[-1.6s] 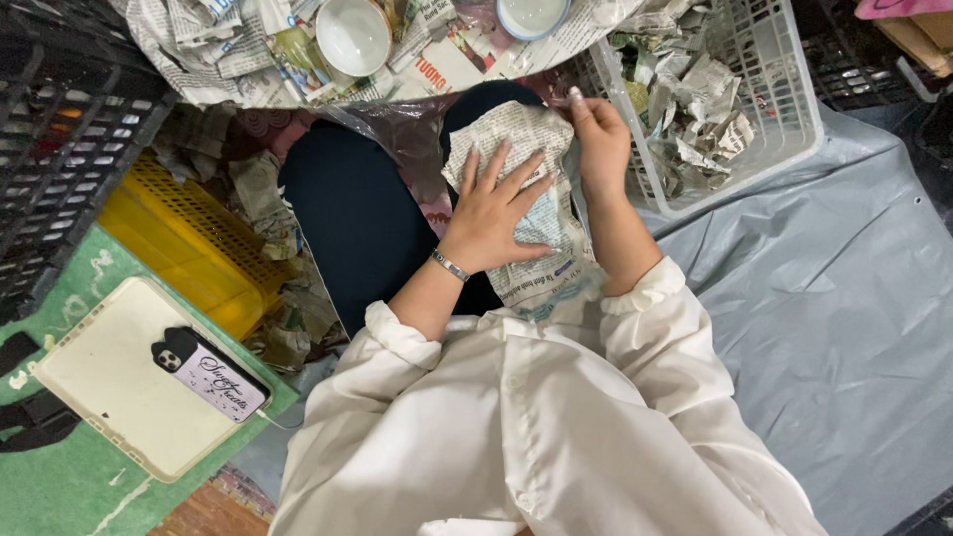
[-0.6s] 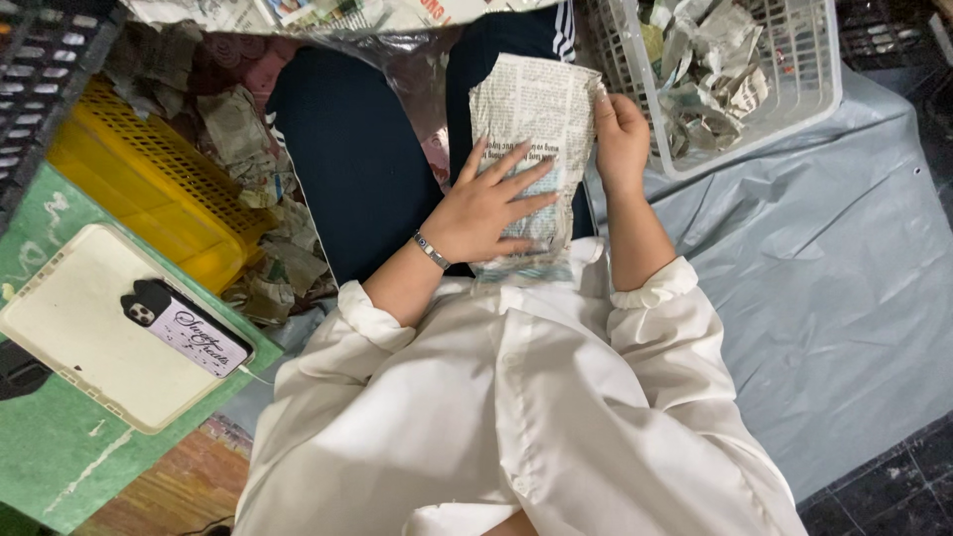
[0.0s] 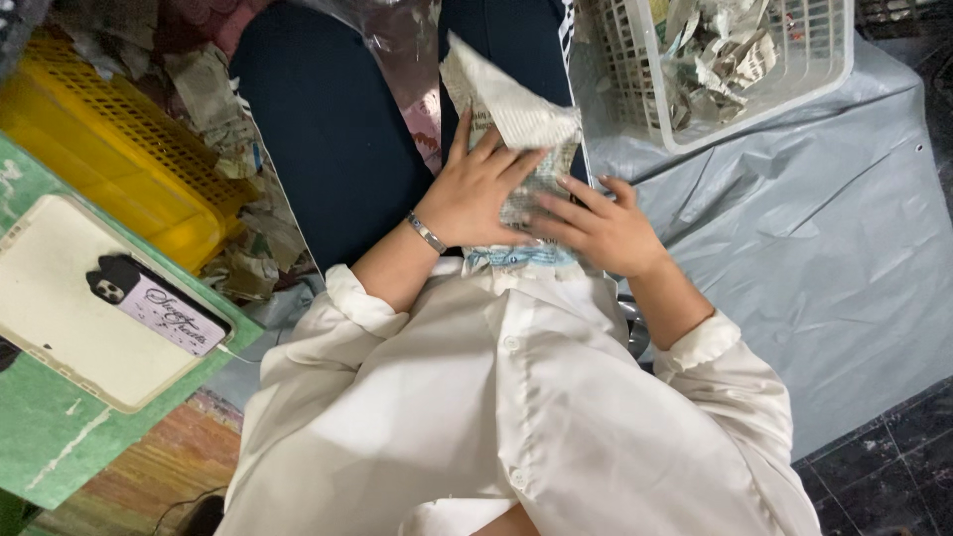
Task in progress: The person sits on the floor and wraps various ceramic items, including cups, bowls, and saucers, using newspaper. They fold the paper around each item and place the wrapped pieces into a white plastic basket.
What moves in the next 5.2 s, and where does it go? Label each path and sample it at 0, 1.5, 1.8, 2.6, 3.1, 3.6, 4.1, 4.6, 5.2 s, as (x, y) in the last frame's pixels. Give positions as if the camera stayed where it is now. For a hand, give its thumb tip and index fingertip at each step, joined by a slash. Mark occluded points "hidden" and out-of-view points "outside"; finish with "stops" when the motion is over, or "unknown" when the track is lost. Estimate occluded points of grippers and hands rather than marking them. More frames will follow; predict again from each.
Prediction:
newspaper sheet with blue headline: (514, 156) (529, 92) (521, 82) (486, 87) (503, 87) (515, 109) (529, 125) (511, 113) (503, 120)
left hand: (530, 245)/(543, 145) (529, 152)/(522, 88) (524, 144)/(511, 80) (520, 165)/(493, 90) (520, 152)/(517, 89) (530, 161)/(487, 65) (520, 183)/(529, 154) (487, 121)/(482, 116) (493, 143)/(466, 88)
right hand: (564, 228)/(530, 219) (598, 57)/(593, 45) (549, 163)/(566, 123) (493, 190)/(495, 123) (503, 193)/(511, 145) (541, 128)/(548, 109) (541, 157)/(547, 130) (529, 115)/(550, 120) (519, 122)/(540, 101)

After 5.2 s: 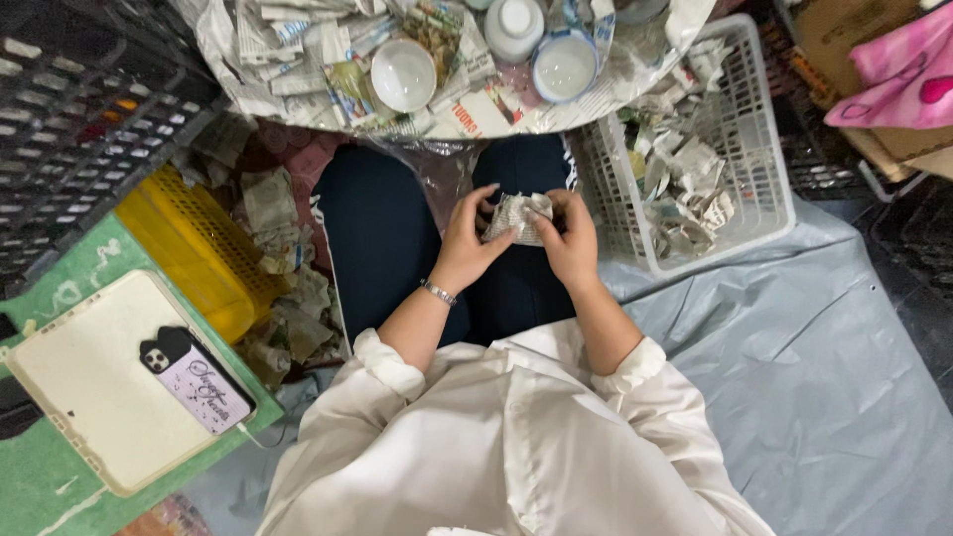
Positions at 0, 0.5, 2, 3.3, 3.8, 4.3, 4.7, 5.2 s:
newspaper sheet with blue headline: (520, 217) (376, 130) hidden hidden hidden hidden hidden hidden
small orange cup with white inside: (404, 73) (404, 73) (421, 17) (418, 12) (430, 16) (421, 11) (427, 13) hidden
bundle of folded newspapers with green print: (362, 82) (362, 82) (362, 82) (362, 82) (364, 78) (367, 75) (367, 86) (397, 14)
left hand: (510, 234)/(492, 191) (372, 149)/(386, 145) (386, 55)/(372, 64) (381, 11)/outside outside (375, 80)/(321, 65) (357, 86)/(341, 80) (353, 24)/(355, 30)
right hand: (531, 220)/(549, 206) (447, 135)/(449, 91) (425, 69)/(421, 31) (431, 73)/(437, 1) (437, 79)/outside (417, 61)/outside (416, 57)/outside (426, 47)/outside

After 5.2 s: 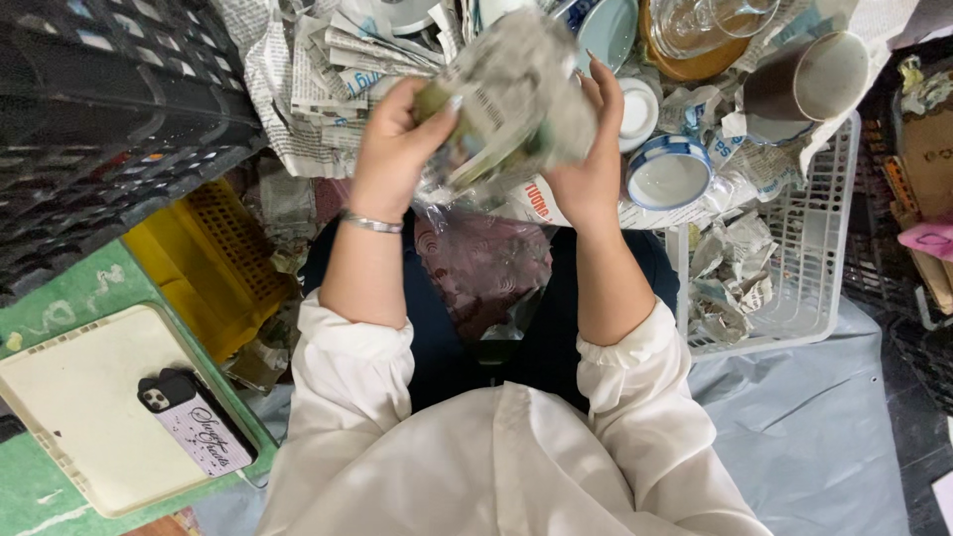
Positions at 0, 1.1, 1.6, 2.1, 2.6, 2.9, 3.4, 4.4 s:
small orange cup with white inside: hidden (572, 145) (578, 142) (543, 139) (546, 130) hidden hidden (549, 111)
white cup with flower pattern: (503, 9) (503, 9) (503, 9) (503, 9) (503, 9) (525, 34) (533, 47) (530, 41)
bundle of folded newspapers with green print: (503, 104) (522, 105) (499, 90) (469, 72) (396, 46) (402, 24) outside outside
left hand: (450, 108)/(450, 114) (517, 134)/(460, 114) (475, 101)/(460, 97) (424, 83)/(421, 66) (355, 63)/(361, 51) (369, 48)/(372, 37) (386, 28)/(406, 6) (370, 36)/(394, 4)
right hand: (525, 141)/(598, 66) (553, 172)/(606, 124) (547, 173)/(607, 116) (508, 175)/(537, 115) (500, 175)/(534, 100) (493, 109)/(526, 21) (485, 104)/(517, 59) (511, 87)/(544, 27)

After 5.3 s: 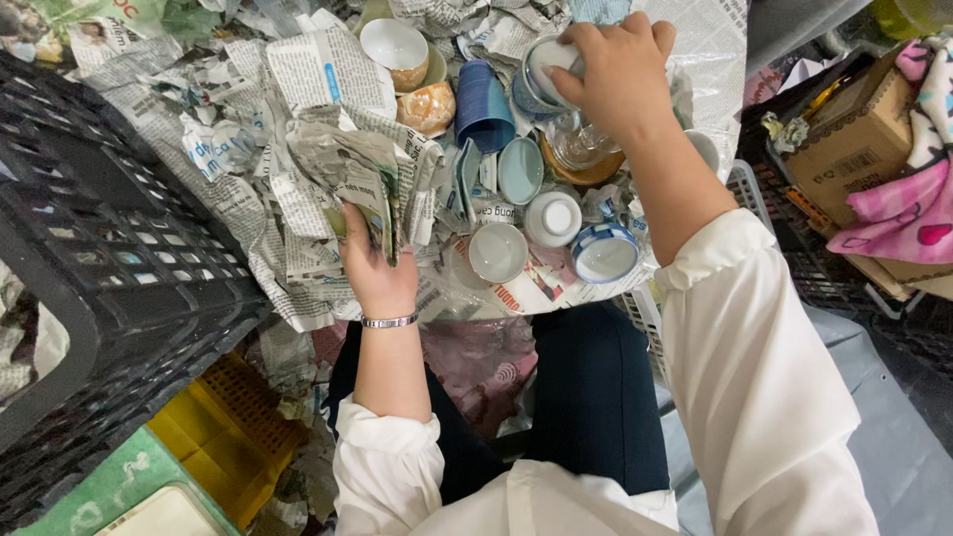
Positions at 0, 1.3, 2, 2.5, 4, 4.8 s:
white cup with flower pattern: (554, 70) (559, 90) stops
bundle of folded newspapers with green print: (362, 179) (332, 195) (344, 179) (424, 192) (590, 138) (584, 150)
folded newspaper with light blue print: (468, 179) (456, 180) (492, 164) (450, 177) (594, 174) (587, 169)
pile of folded grey newspapers: (341, 216) (341, 216) (341, 216) (341, 216) (365, 240) (357, 237)
left hand: (341, 215)/(360, 188) (320, 223)/(338, 188) (333, 212)/(325, 193) (418, 232)/(413, 190) (426, 270)/(411, 207) (404, 253)/(405, 221)
right hand: (557, 73)/(574, 44) (413, 252)/(440, 178) (511, 178)/(514, 165) (440, 268)/(433, 197) (597, 173)/(592, 145) (590, 168)/(577, 152)

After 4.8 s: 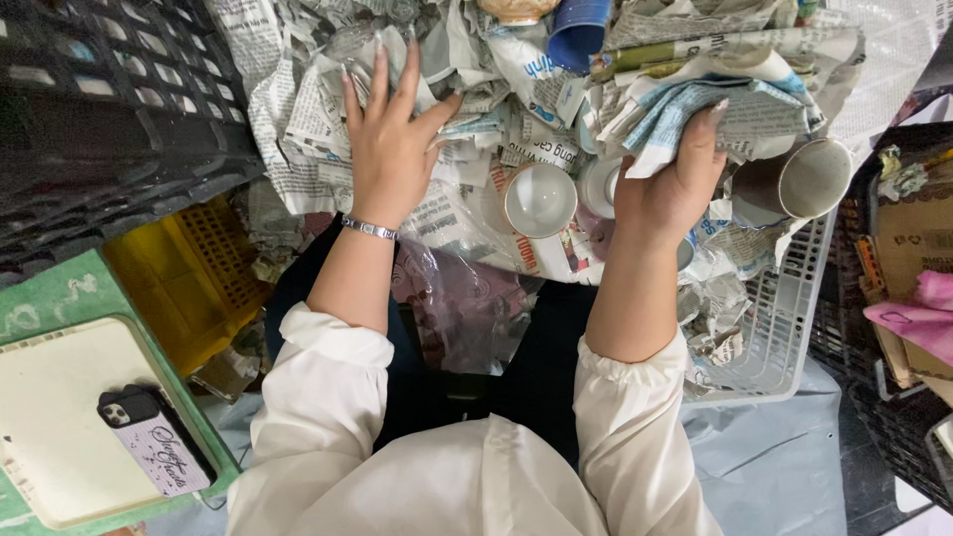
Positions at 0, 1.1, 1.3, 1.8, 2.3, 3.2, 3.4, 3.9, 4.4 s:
bundle of folded newspapers with green print: (715, 92) (556, 81) (525, 101) (569, 103) (650, 89) (560, 90) (523, 85) (509, 79) (548, 81)
folded newspaper with light blue print: (707, 119) (533, 88) (547, 100) hidden hidden (565, 83) (515, 83) (503, 93) (583, 84)
pile of folded grey newspapers: (395, 101) (477, 155) (496, 171) (541, 121) (598, 107) (542, 161) (513, 148) (499, 128) (547, 135)
left hand: (442, 140)/(457, 103) (453, 114)/(483, 105) (478, 136)/(499, 101) (497, 133)/(496, 80) (447, 321)/(452, 249) (486, 125)/(504, 118) (413, 99)/(440, 88) (449, 120)/(447, 24) (527, 169)/(421, 5)
right hand: (711, 119)/(704, 92) (575, 142)/(587, 119) (535, 209)/(562, 114) (586, 113)/(617, 79) (657, 103)/(682, 76) (579, 150)/(634, 85) (539, 162)/(581, 86) (492, 185)/(564, 74) (564, 161)/(595, 100)

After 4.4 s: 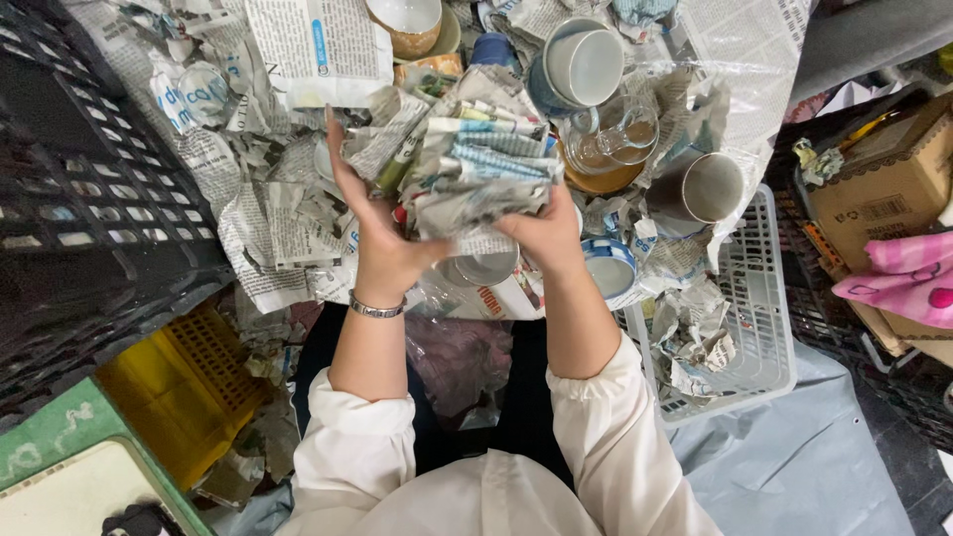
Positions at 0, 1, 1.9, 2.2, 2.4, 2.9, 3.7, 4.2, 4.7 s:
bundle of folded newspapers with green print: (462, 164) (442, 149) (481, 164) (463, 175) (461, 191) (464, 189) (768, 6) hidden hidden
folded newspaper with light blue print: (491, 161) (470, 148) (508, 192) (488, 196) (486, 209) (479, 205) hidden hidden hidden
pile of folded grey newspapers: (469, 208) (451, 188) hidden hidden hidden hidden hidden hidden hidden
left hand: (450, 244)/(337, 135) (432, 223)/(318, 127) (457, 254)/(393, 162) (431, 231)/(420, 181) (459, 240)/(441, 204) (439, 210)/(420, 175) (373, 190)/(376, 156) (366, 155)/(367, 139) (411, 199)/(308, 147)
right hand: (499, 222)/(514, 165) (463, 231)/(522, 125) (493, 227)/(555, 132) (488, 253)/(571, 126) (488, 237)/(539, 139) (487, 220)/(525, 164) (739, 8)/outside (679, 55)/(694, 10) (476, 238)/(469, 208)

